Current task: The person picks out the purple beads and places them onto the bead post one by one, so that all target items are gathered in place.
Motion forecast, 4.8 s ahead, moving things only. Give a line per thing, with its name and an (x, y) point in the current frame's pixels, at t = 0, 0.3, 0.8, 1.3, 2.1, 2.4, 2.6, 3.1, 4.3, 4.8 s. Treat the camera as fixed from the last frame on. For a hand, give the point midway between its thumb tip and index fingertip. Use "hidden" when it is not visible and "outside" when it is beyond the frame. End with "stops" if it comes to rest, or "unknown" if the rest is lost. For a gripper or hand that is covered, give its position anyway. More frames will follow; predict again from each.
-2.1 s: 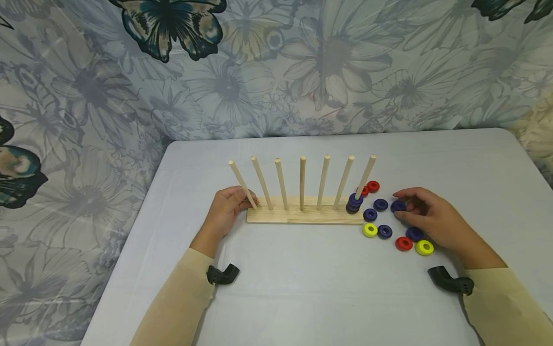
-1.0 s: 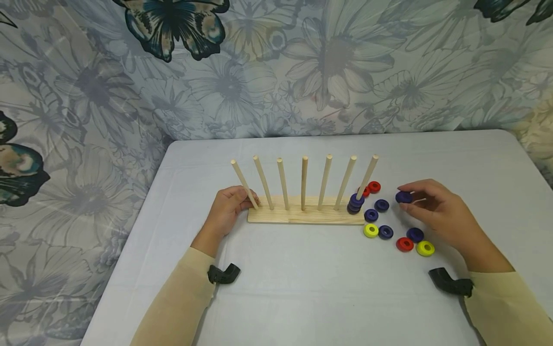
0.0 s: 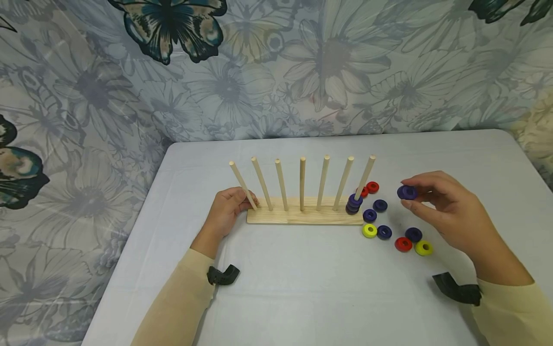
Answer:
purple ring bead: (407, 192) (408, 191) (403, 184) (394, 175) (384, 163) (381, 159) (377, 158) (373, 159) (357, 194) (357, 194)
right hand: (415, 197) (416, 195) (412, 189) (403, 179) (390, 165) (386, 161) (382, 160) (379, 162) (390, 165) (405, 165)

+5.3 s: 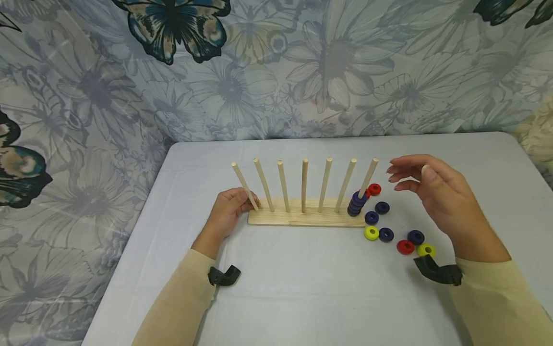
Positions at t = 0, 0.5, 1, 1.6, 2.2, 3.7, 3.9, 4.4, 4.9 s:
purple ring bead: (382, 208) (382, 208) (382, 208) (382, 208) (384, 205) (389, 193) (392, 189) (392, 186) (391, 181)
right hand: (415, 166) (412, 169) (403, 177) (388, 194) (388, 201) (392, 194) (396, 191) (397, 188) (396, 184)

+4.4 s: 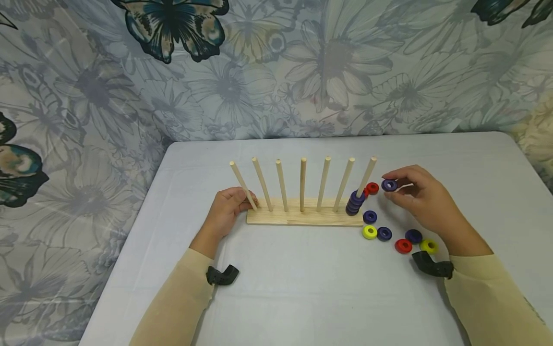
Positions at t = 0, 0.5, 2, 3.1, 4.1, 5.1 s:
purple ring bead: (390, 185) (389, 180) (379, 161) (373, 161) (359, 192) (359, 192)
right hand: (395, 187) (395, 183) (384, 163) (379, 164) (379, 167) (410, 166)

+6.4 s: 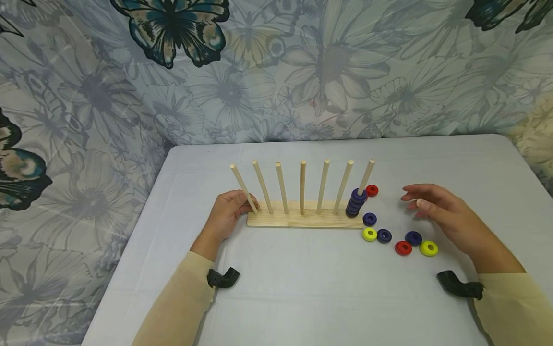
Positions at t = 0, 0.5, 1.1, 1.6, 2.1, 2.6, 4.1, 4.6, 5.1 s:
purple ring bead: (414, 238) (414, 238) (411, 234) (409, 228) (409, 225) (404, 222) (404, 206) (399, 198) (390, 186)
right hand: (417, 196) (416, 211) (412, 223) (411, 224) (413, 223) (414, 222) (410, 208) (406, 202) (396, 190)

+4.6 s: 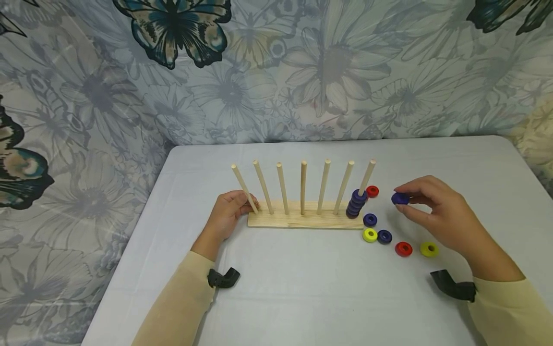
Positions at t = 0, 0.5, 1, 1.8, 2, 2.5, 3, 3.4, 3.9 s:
purple ring bead: (400, 199) (391, 187) (396, 171) (382, 163) (379, 163) (374, 163) (373, 165) (362, 189) (362, 189)
right hand: (406, 203) (397, 190) (403, 175) (385, 164) (383, 163) (379, 167) (378, 168) (378, 172) (391, 165)

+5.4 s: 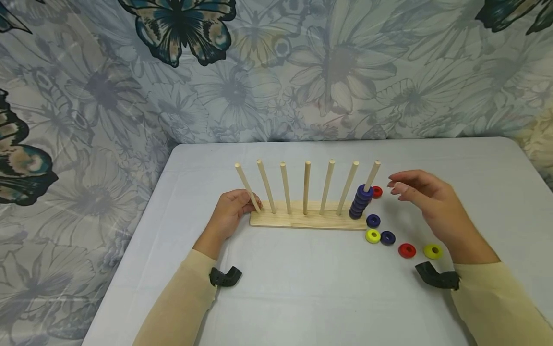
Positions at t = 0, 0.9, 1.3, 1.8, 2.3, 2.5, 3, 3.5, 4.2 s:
purple ring bead: (373, 221) (373, 221) (372, 221) (379, 213) (379, 210) (379, 210) (379, 206) (386, 196) (396, 186)
right hand: (402, 182) (380, 212) (379, 216) (382, 213) (382, 212) (382, 213) (382, 209) (390, 197) (402, 189)

